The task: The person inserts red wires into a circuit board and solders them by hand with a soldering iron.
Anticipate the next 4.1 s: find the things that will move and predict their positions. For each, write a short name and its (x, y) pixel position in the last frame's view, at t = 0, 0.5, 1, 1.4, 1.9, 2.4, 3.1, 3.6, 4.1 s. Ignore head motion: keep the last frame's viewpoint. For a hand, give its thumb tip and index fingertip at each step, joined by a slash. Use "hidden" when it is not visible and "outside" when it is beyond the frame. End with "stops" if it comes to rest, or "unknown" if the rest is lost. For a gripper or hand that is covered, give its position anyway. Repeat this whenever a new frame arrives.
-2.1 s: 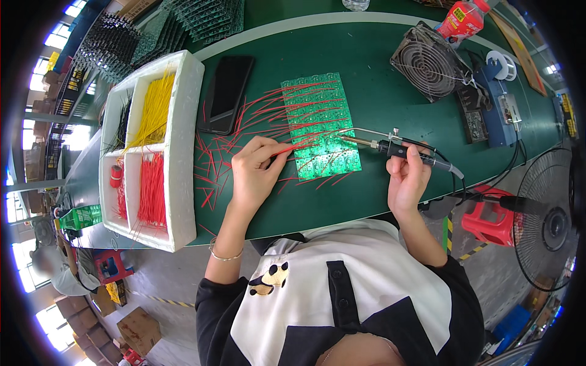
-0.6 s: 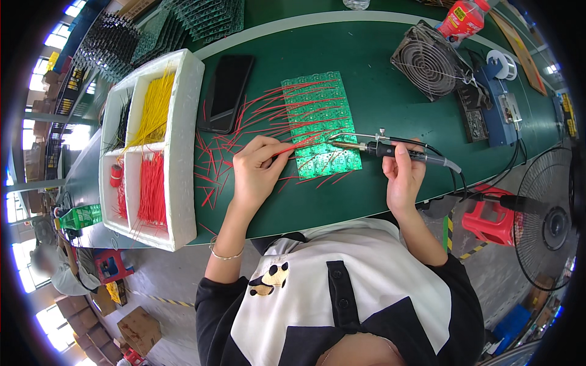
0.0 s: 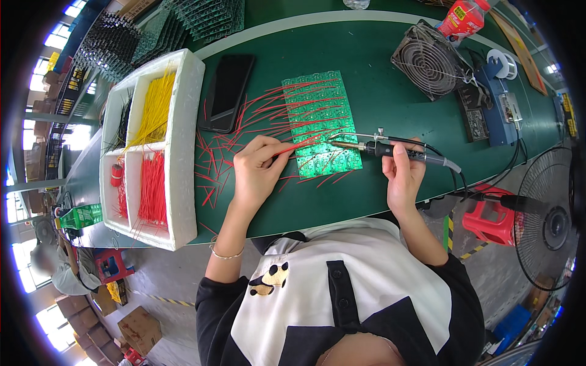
soldering iron with solder feed tube: (382, 150) (390, 150) (403, 150) (405, 148) (404, 149) (403, 150) (397, 150) stops
small bunch of red wires: (296, 146) (295, 147) (268, 133) (276, 122) (289, 124) (280, 137) (310, 145) stops
left hand: (287, 151)/(290, 144) (288, 152)/(289, 144) (262, 142)/(262, 134) (266, 132)/(270, 127) (277, 138)/(281, 133) (294, 149)/(291, 147) (302, 150)/(304, 143) stops
right hand: (399, 145)/(393, 146) (406, 145)/(400, 145) (420, 148)/(410, 144) (422, 146)/(413, 144) (421, 147)/(414, 146) (420, 149)/(413, 147) (413, 149)/(408, 148) stops

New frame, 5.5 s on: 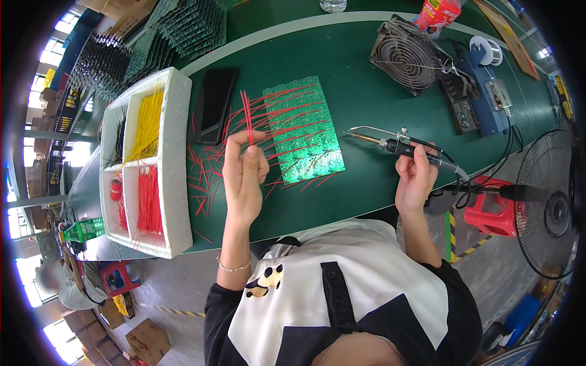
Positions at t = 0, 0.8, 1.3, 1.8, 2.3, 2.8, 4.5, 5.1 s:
soldering iron with solder feed tube: (403, 148) (400, 152) (399, 152) (397, 152) (391, 153) (391, 152) (397, 152) (404, 149)
small bunch of red wires: (249, 124) (307, 146) (300, 148) (300, 148) (300, 148) (301, 149) hidden hidden
left hand: (252, 145)/(264, 142) (301, 152)/(298, 151) (293, 152)/(293, 152) stops

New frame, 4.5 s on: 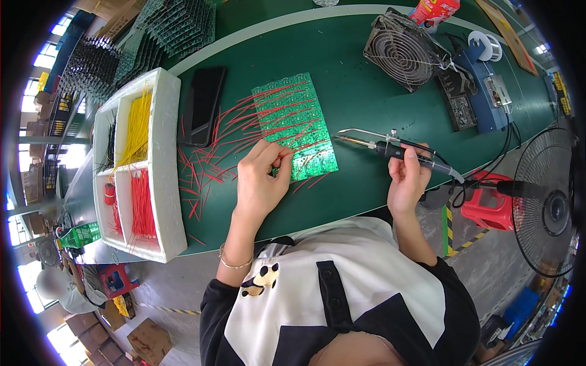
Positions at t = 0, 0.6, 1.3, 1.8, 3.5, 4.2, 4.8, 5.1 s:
soldering iron with solder feed tube: (392, 150) (400, 147) (397, 142) (398, 144) (394, 145) (389, 157) (355, 165) (355, 166)
small bunch of red wires: hidden hidden (140, 196) (120, 201) (131, 228) (236, 183) (249, 173) (256, 174)
right hand: (408, 148)/(402, 148) (417, 146)/(407, 144) (419, 143)/(407, 139) (419, 144)/(407, 140) (417, 146)/(405, 139) (411, 155)/(397, 151) (377, 159)/(369, 157) (374, 160)/(370, 160)

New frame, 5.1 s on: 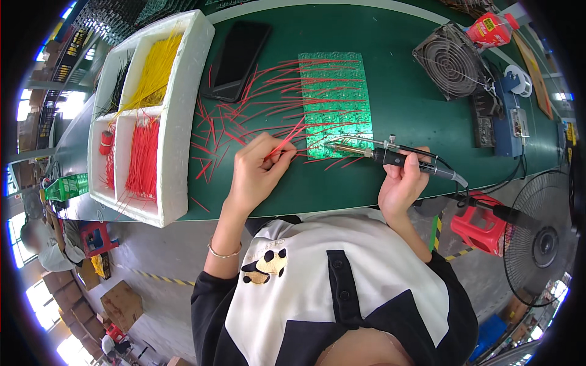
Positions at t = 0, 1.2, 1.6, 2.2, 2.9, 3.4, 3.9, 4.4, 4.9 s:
soldering iron with solder feed tube: (391, 157) (385, 141) (383, 140) (416, 139) (422, 164) (417, 161) (410, 156) (409, 155) (401, 153)
small bunch of red wires: (283, 144) (286, 139) (286, 139) (285, 139) (259, 139) (285, 154) (290, 146) stops
right hand: (412, 155)/(405, 154) (405, 129)/(404, 137) (404, 128)/(400, 137) (440, 135)/(432, 137) (441, 159)/(434, 160) (439, 157)/(432, 160) (431, 151)/(426, 154) (429, 150)/(423, 153) (421, 147)/(415, 150)

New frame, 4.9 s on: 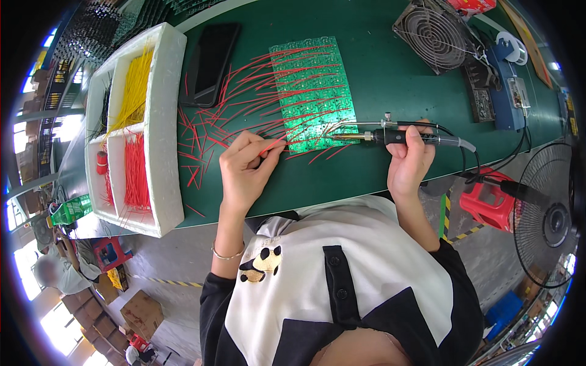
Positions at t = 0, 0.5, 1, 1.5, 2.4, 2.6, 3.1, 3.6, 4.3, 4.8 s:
soldering iron with solder feed tube: (390, 136) (386, 136) (386, 136) (396, 136) (427, 142) (425, 142) (420, 142) (419, 142) (418, 141) (402, 141)
small bunch of red wires: (277, 144) (277, 141) (276, 140) (277, 140) (254, 138) (260, 146) (287, 147) (293, 146) (300, 150) (301, 150)
left hand: (278, 148)/(278, 139) (278, 147)/(278, 136) (278, 146)/(278, 136) (280, 146)/(279, 137) (253, 150)/(250, 142) (278, 154)/(269, 152) (291, 150)/(288, 144) (293, 149)/(294, 142) (294, 149)/(298, 141) (294, 149)/(299, 141)
right hand: (412, 128)/(405, 132) (407, 127)/(401, 131) (408, 128)/(401, 132) (416, 128)/(410, 132) (448, 140)/(438, 137) (445, 140)/(438, 140) (442, 141)/(434, 141) (440, 141)/(433, 142) (438, 139)/(432, 141) (422, 136)/(416, 138)

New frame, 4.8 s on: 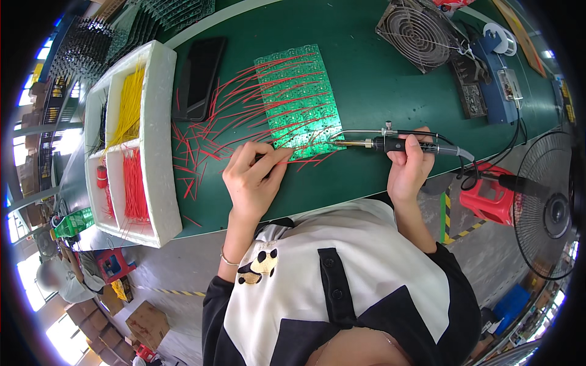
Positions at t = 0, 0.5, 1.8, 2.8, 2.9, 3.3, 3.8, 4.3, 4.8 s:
soldering iron with solder feed tube: (390, 144) (389, 143) (401, 143) (413, 147) (413, 147) (410, 147) (410, 147) (405, 143) (403, 143)
small bunch of red wires: (290, 158) (290, 159) (292, 155) (284, 152) (289, 152) (306, 147) stops
left hand: (284, 158)/(288, 150) (285, 158)/(287, 150) (286, 155)/(287, 148) (273, 151)/(275, 150) (273, 151)/(281, 150) (296, 153)/(299, 150) (295, 151)/(297, 149) stops
right hand: (410, 137)/(405, 140) (409, 137)/(404, 140) (421, 137)/(416, 141) (434, 143)/(428, 145) (433, 143)/(428, 146) (431, 143)/(426, 145) (431, 142)/(424, 144) (423, 137)/(420, 140) (422, 137)/(417, 140)

